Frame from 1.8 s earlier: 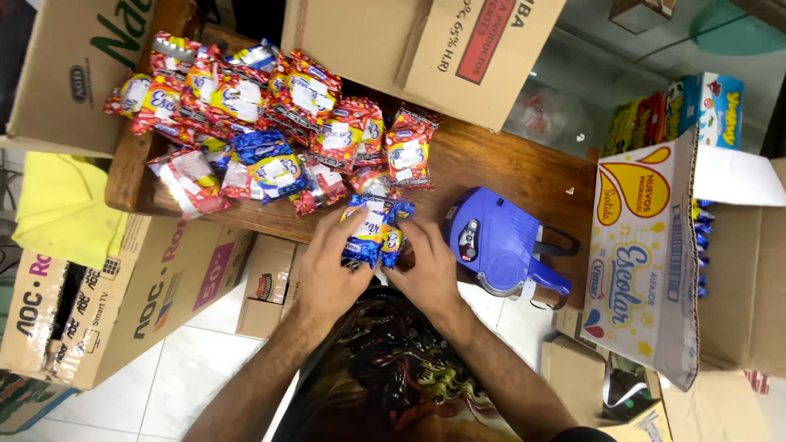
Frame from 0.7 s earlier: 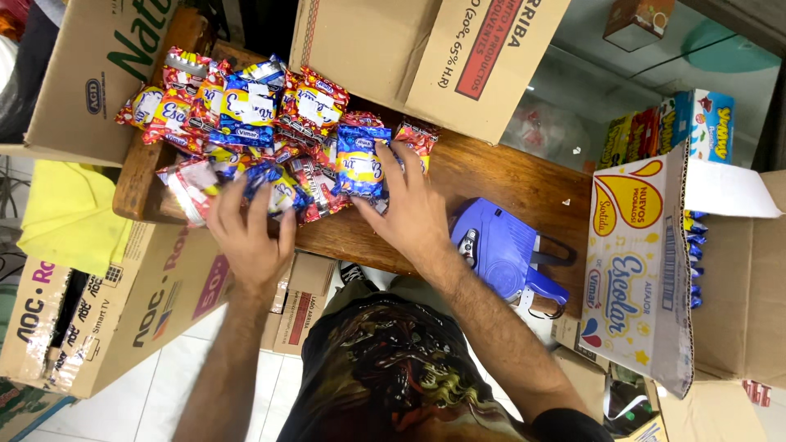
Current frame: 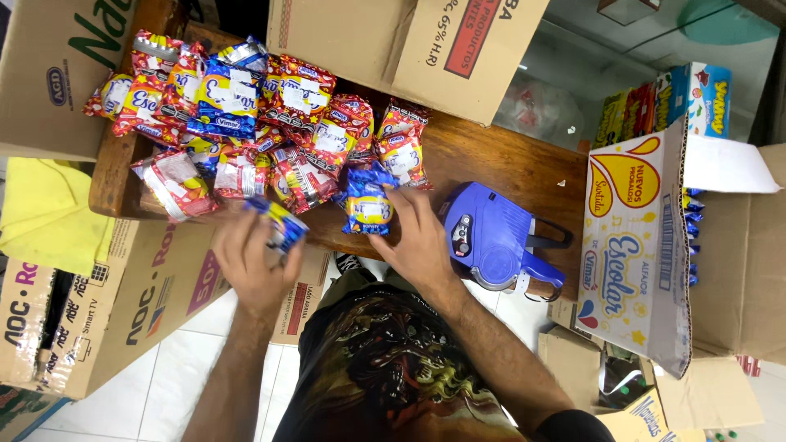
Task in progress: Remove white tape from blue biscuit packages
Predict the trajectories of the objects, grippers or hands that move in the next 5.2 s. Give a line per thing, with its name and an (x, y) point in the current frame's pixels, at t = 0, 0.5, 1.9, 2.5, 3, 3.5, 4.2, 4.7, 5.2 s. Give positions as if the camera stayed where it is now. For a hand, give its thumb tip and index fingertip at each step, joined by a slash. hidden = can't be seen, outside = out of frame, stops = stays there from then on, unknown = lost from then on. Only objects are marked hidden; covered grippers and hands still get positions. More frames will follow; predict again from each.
blue biscuit packet: (368, 203) (363, 163) stops
blue biscuit packet: (278, 225) (338, 217) (301, 217) stops
large bunch of blue biscuit packets: (693, 236) (693, 236) (693, 236) (643, 235) (654, 239) (652, 242) (768, 270) (543, 195) (462, 197)
open Escolar cardboard box: (694, 248) (694, 248) (694, 248) (688, 268) (680, 264) (687, 267) (721, 271) stops
blue price label gun: (491, 237) (491, 237) (491, 237) (491, 237) (491, 237) (491, 237) (491, 237) (520, 239) (515, 236)
left hand: (302, 237)/(270, 217) (358, 235)/(339, 221) (739, 339)/(739, 321) (626, 269)/(646, 234) (635, 282)/(656, 239) (615, 283)/(657, 246) (694, 331)/(777, 270) (532, 259)/(540, 188) (430, 251)/(474, 194)
right hand: (370, 230)/(388, 191) (359, 193)/(383, 153) (737, 377)/(766, 347) (727, 333)/(749, 310) (713, 333)/(730, 306) (718, 332)/(735, 304) outside (466, 306)/(488, 264) (485, 271)/(516, 225)

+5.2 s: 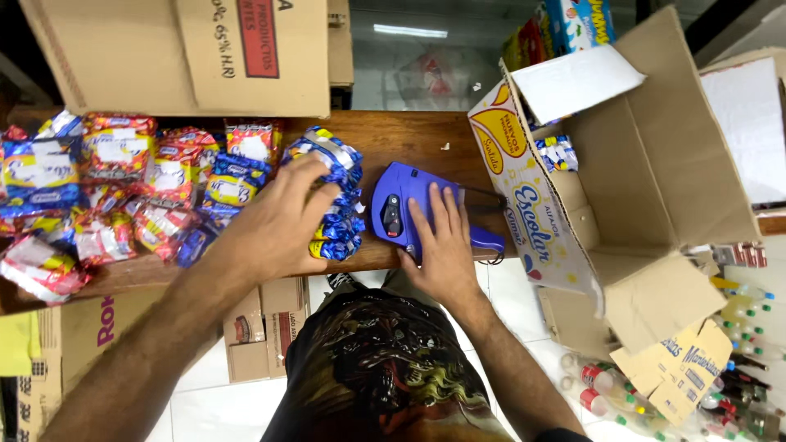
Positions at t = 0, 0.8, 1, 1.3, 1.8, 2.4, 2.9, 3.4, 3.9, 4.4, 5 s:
large bunch of blue biscuit packets: (329, 193) (345, 179) (347, 186) (362, 197) (354, 181) (346, 182) stops
small bunch of blue biscuit packets: (555, 116) (555, 116) (555, 116) (555, 116) (555, 116) (555, 116) (567, 114) (578, 113) (604, 167) (648, 128) (232, 232)
blue biscuit packet: (556, 153) (556, 153) (556, 153) (556, 153) (556, 153) (556, 153) (547, 178) (538, 199) (550, 217) (584, 200) (601, 350)
blue price label gun: (415, 211) (445, 193) stops
left hand: (324, 254)/(337, 186) (355, 259)/(363, 158) (382, 194)/(361, 142) (389, 181)/(369, 136) (379, 244)/(357, 213) (575, 173)/(568, 171) (544, 171)/(574, 105) (552, 182)/(581, 132) (580, 196)/(614, 140) (625, 166)/(679, 86) (260, 252)/(205, 200)
right hand: (401, 254)/(410, 201) (564, 371)/(544, 324) (625, 341)/(619, 299) (644, 252)/(646, 221) (659, 239)/(656, 210) (589, 199)/(584, 179) (548, 171)/(545, 158) (553, 211)/(548, 180) (547, 232)/(571, 215) (571, 222)/(594, 181) (601, 322)/(581, 325)

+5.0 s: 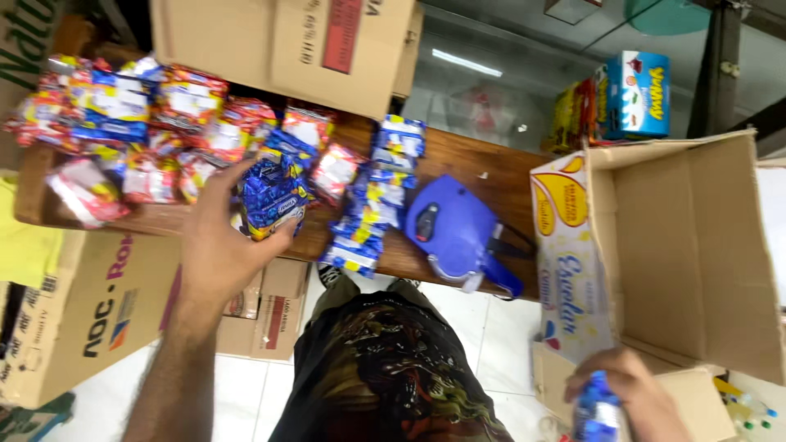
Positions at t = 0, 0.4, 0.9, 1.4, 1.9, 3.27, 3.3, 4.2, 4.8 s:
small bunch of blue biscuit packets: (273, 196) (320, 168) (334, 161) stops
blue biscuit packet: (597, 409) (426, 266) (393, 208) (373, 206) (353, 195) (352, 213) (352, 213) (366, 216) (398, 218)
piece of white tape: hidden hidden hidden (386, 185) (364, 180) (388, 235) (387, 239) (481, 166) (487, 177)
left hand: (293, 222)/(257, 161) (336, 189)/(307, 136) (358, 179)/(335, 124) (349, 215)/(363, 175) (347, 220)/(342, 187) (335, 215)/(331, 193) (336, 215)/(331, 193) (347, 219)/(342, 195) (383, 222)/(378, 196)
right hand: (603, 381)/(581, 380) (394, 291)/(433, 251) (384, 222)/(405, 198) (378, 225)/(385, 191) (354, 214)/(364, 198) (399, 227)/(393, 234) (397, 228)/(389, 237) (490, 155)/(488, 146) (499, 173)/(491, 164)

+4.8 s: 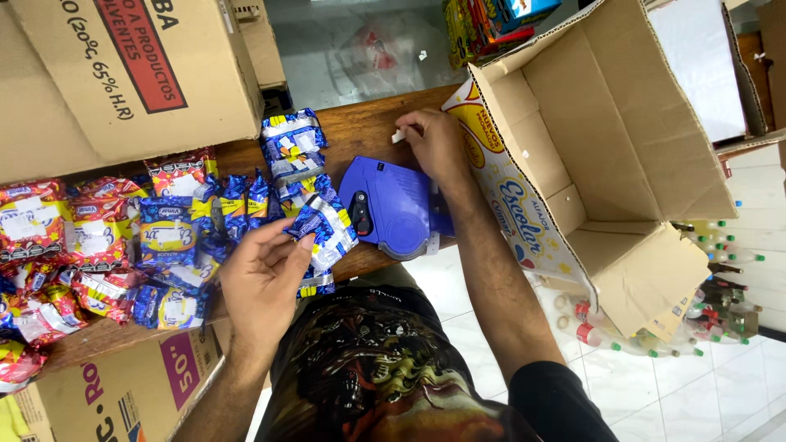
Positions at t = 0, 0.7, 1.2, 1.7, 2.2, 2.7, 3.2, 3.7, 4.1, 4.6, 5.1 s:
blue biscuit packet: (322, 231) (335, 202) (338, 194) (343, 193) (344, 195) (340, 192) (334, 195) (335, 192) (334, 201) stops
left hand: (309, 242)/(291, 219) (324, 222)/(303, 201) (335, 217)/(313, 197) (342, 218)/(322, 202) (342, 218)/(320, 204) (343, 219)/(321, 210) (329, 221)/(308, 214) (335, 220)/(314, 213) (332, 228)/(313, 221) (331, 224)/(309, 217) (339, 228)/(317, 223)
right hand: (408, 126)/(396, 121) (366, 220)/(355, 206) (358, 216)/(353, 201) (358, 208)/(358, 197) (369, 198)/(365, 195) (357, 212)/(358, 205) (365, 201)/(369, 198) (353, 212)/(355, 206) (366, 207)/(368, 205) (353, 215)/(353, 210) (352, 215)/(357, 213)

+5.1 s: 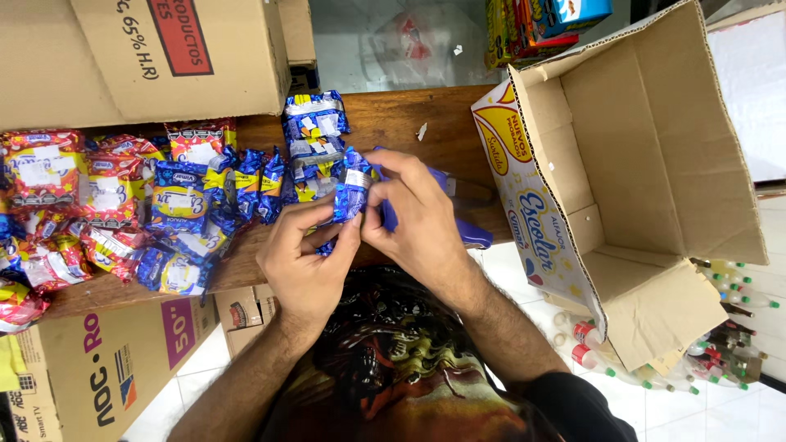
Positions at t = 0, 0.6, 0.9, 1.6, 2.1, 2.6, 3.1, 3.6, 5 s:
blue biscuit packet: (352, 187) (349, 192) (348, 192) (349, 198) (352, 197) (379, 205) (381, 213) (361, 195) (346, 193)
left hand: (355, 216)/(333, 208) (348, 216)/(323, 210) (353, 219)/(328, 215) (343, 219)/(322, 213) (345, 218)/(322, 210) (377, 241)/(385, 238) (380, 251)/(390, 253) (355, 207)/(341, 174) (356, 212)/(329, 188)
right hand: (370, 204)/(375, 203) (369, 211)/(372, 206) (370, 208)/(372, 207) (421, 182)/(408, 200) (435, 125)/(427, 117) (457, 126)/(450, 117) (399, 207)/(384, 162) (382, 208)/(390, 171) (368, 208)/(377, 199)

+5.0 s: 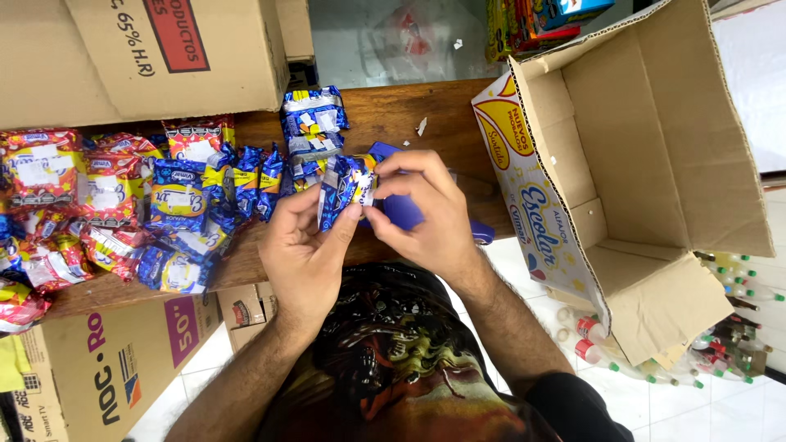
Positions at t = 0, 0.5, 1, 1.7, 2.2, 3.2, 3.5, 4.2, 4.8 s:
blue biscuit packet: (346, 190) (344, 187) (346, 189) (344, 190) (352, 192) (288, 163) (319, 160) (243, 267) (266, 260)
left hand: (356, 209)/(329, 185) (354, 206)/(325, 181) (355, 209)/(325, 187) (352, 209)/(322, 188) (351, 211)/(323, 190) (294, 178)/(268, 160) (321, 181)/(288, 151) (255, 284)/(226, 261) (273, 272)/(242, 257)
right hand: (368, 205)/(377, 195) (366, 203)/(368, 197) (365, 200)/(370, 198) (369, 204)/(370, 205) (433, 168)/(435, 164) (467, 150)/(465, 134) (468, 161)/(463, 144) (369, 249)/(361, 227) (322, 238)/(312, 227)

